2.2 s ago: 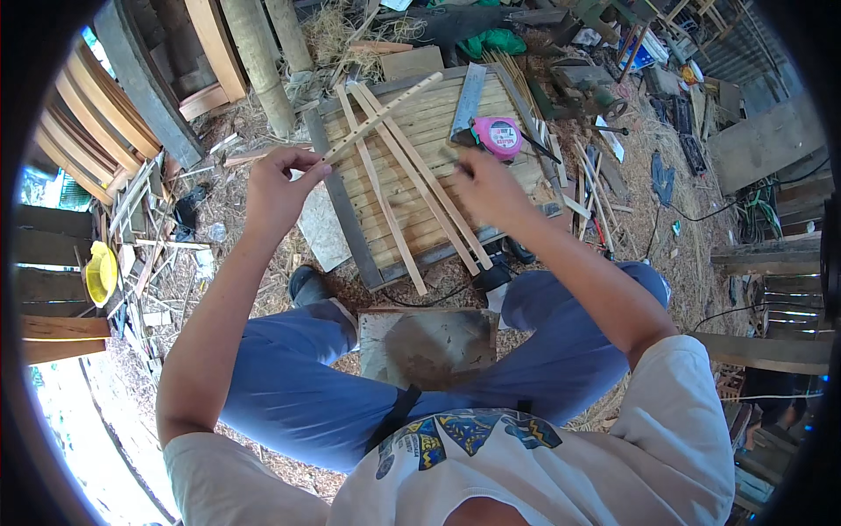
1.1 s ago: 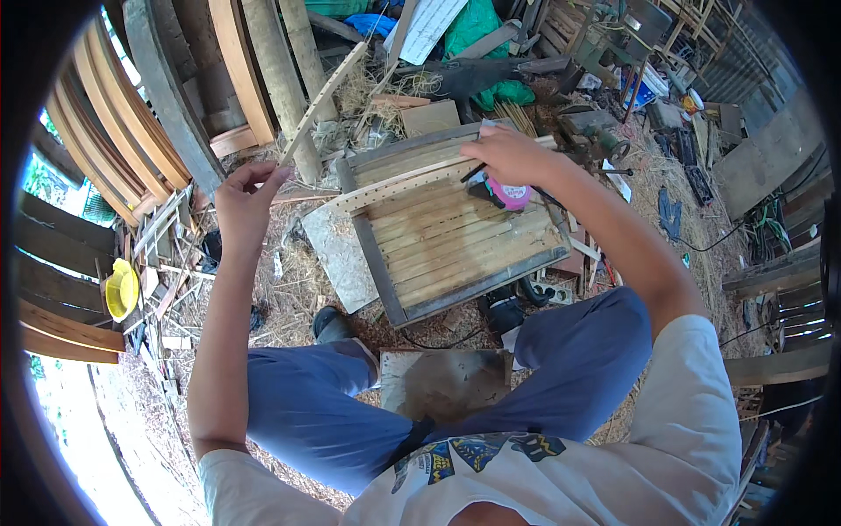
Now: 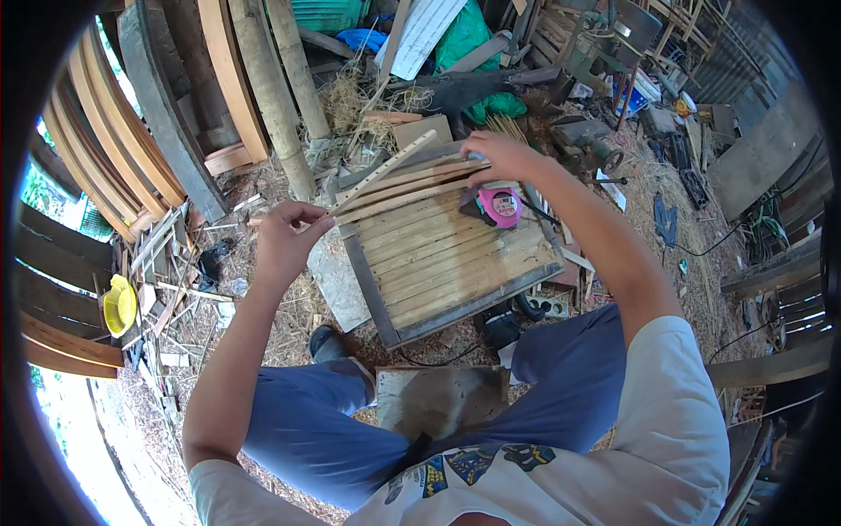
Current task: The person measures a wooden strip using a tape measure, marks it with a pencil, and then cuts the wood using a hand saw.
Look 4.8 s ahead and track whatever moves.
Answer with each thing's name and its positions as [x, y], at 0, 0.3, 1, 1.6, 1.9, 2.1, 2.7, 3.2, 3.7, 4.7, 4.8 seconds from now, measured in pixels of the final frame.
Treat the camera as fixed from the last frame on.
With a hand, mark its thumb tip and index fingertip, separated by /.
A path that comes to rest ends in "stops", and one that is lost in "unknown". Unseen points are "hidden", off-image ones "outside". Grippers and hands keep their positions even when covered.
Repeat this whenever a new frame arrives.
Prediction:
wooden strip with a row of drilled holes: [352, 195] [404, 210] [428, 192] [436, 184] [480, 231] [523, 230] [584, 240] [581, 237] [581, 234] [608, 199] [594, 195]
pink tape measure: [501, 205] [501, 205] [501, 205] [572, 178] [614, 216] [599, 275] [577, 312] stops
hand saw with a wooden handle: hidden hidden hidden hidden hidden hidden [587, 259] [587, 259] [594, 258] [683, 276] [703, 267]
left hand: [328, 219]/[320, 212] [380, 225]/[375, 217] [405, 202]/[403, 194] [414, 200]/[409, 193] [462, 234]/[460, 225] [509, 234]/[508, 225] [579, 239]/[579, 234] [576, 237]/[577, 230] [575, 235]/[577, 228] [599, 202]/[602, 194] [584, 197]/[585, 189]
right hand: [470, 179]/[468, 152] [522, 195]/[519, 174] [499, 240]/[512, 189] [552, 191]/[576, 173] [598, 226]/[613, 220] [585, 283]/[600, 275] [591, 284]/[592, 280] [584, 279]/[584, 275] [593, 281]/[599, 284] [694, 301]/[688, 297] [713, 299]/[707, 292]

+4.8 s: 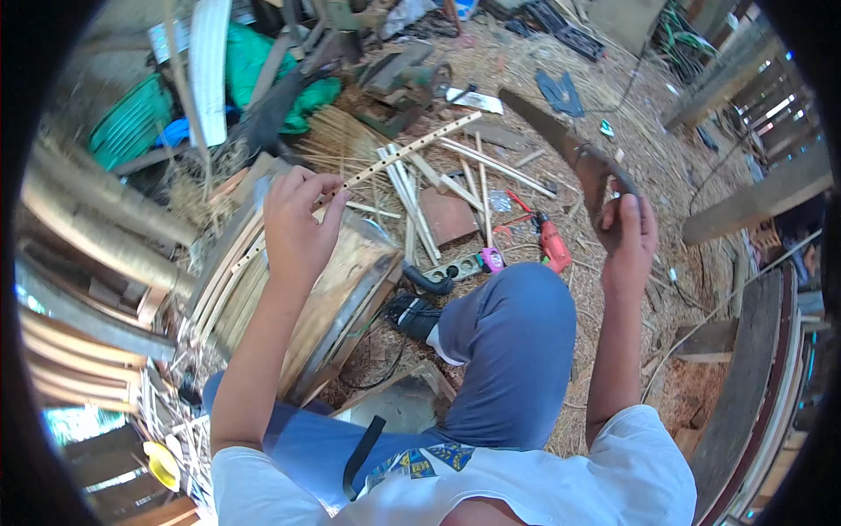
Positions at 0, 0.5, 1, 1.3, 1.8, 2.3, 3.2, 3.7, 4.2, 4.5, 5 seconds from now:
wooden strip with a row of drilled holes: [352, 180] [336, 285] [312, 286] [282, 258] [185, 351] [192, 416] [193, 407] [193, 410] [193, 407] [202, 384] [251, 320]
hand saw with a wooden handle: [581, 158] [490, 186] [339, 255] [311, 261] [168, 335] [171, 398] [190, 412] [195, 414] [193, 416] [202, 392] [248, 333]
left hand: [340, 192]/[334, 185] [328, 290]/[321, 285] [330, 270]/[323, 265] [286, 259]/[278, 253] [190, 351]/[182, 348] [195, 418]/[187, 416] [198, 421]/[189, 418] [198, 421]/[188, 419] [198, 417]/[188, 413] [206, 396]/[196, 391] [249, 335]/[240, 329]
right hand: [624, 191]/[612, 183] [562, 233]/[557, 229] [410, 295]/[417, 315] [418, 330]/[416, 347] [249, 405]/[273, 403] [222, 429]/[243, 429] [258, 444]/[272, 439] [262, 445]/[273, 440] [259, 450]/[277, 442] [277, 435]/[290, 432] [323, 389]/[332, 392]

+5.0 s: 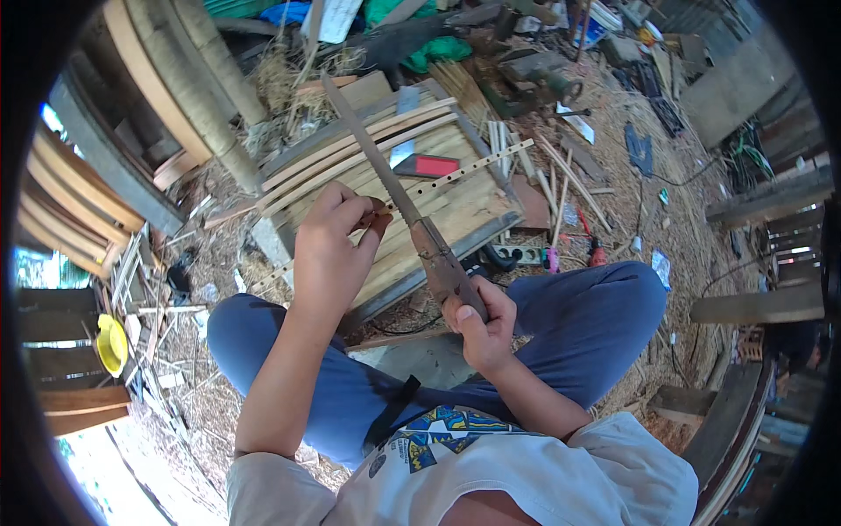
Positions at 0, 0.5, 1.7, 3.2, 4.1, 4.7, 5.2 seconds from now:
wooden strip with a row of drilled holes: [398, 203] [492, 208] [513, 201] stops
hand saw with a wooden handle: [407, 210] [537, 216] [531, 229] stops
left hand: [383, 217]/[377, 206] [485, 209]/[488, 201] [505, 206]/[505, 195] stops
right hand: [454, 302]/[453, 311] [551, 288]/[545, 299] [543, 287]/[537, 305] [540, 289]/[539, 301] [540, 290]/[546, 266] stops

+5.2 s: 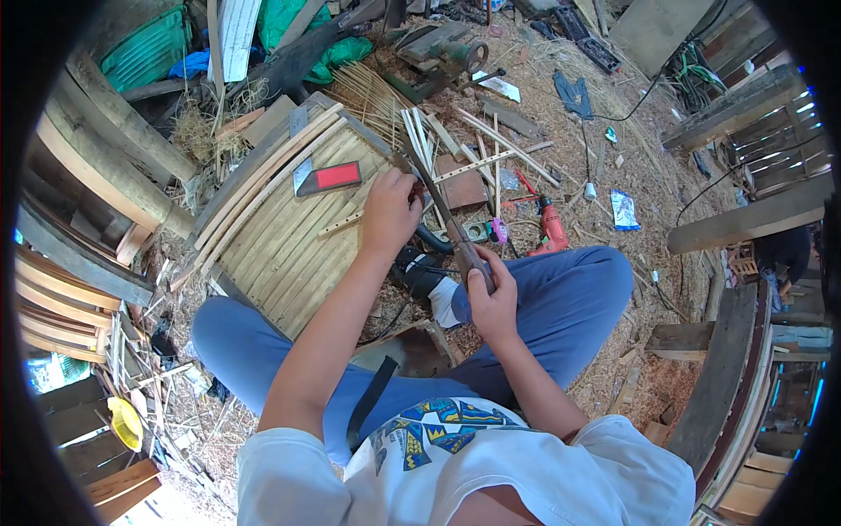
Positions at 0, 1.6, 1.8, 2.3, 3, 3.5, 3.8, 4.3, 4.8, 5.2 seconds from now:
hand saw with a wooden handle: [444, 213] [463, 137] [454, 145] [447, 157] [450, 193] [446, 203] [441, 203] [440, 204] [434, 215] [439, 211]
right hand: [470, 268]/[470, 245] [493, 167]/[487, 159] [487, 176]/[482, 164] [483, 195]/[479, 181] [482, 244]/[478, 225] [475, 250]/[473, 230] [468, 249]/[467, 229] [467, 250]/[466, 227] [456, 261]/[460, 235] [461, 255]/[462, 234]

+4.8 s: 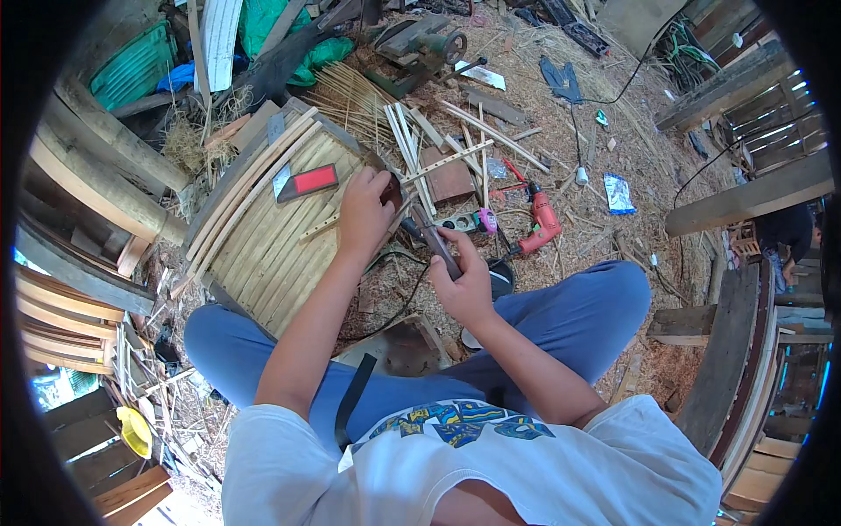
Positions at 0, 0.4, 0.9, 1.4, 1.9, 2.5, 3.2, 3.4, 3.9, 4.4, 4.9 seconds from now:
right hand: [436, 255]/[440, 229] [441, 249]/[442, 228] [442, 251]/[443, 228] [434, 258]/[439, 233] [438, 256]/[440, 233] [438, 254]/[440, 230] [440, 249]/[442, 226] [441, 249]/[442, 227] [445, 250]/[442, 228] [444, 250]/[447, 230] [442, 250]/[446, 272]

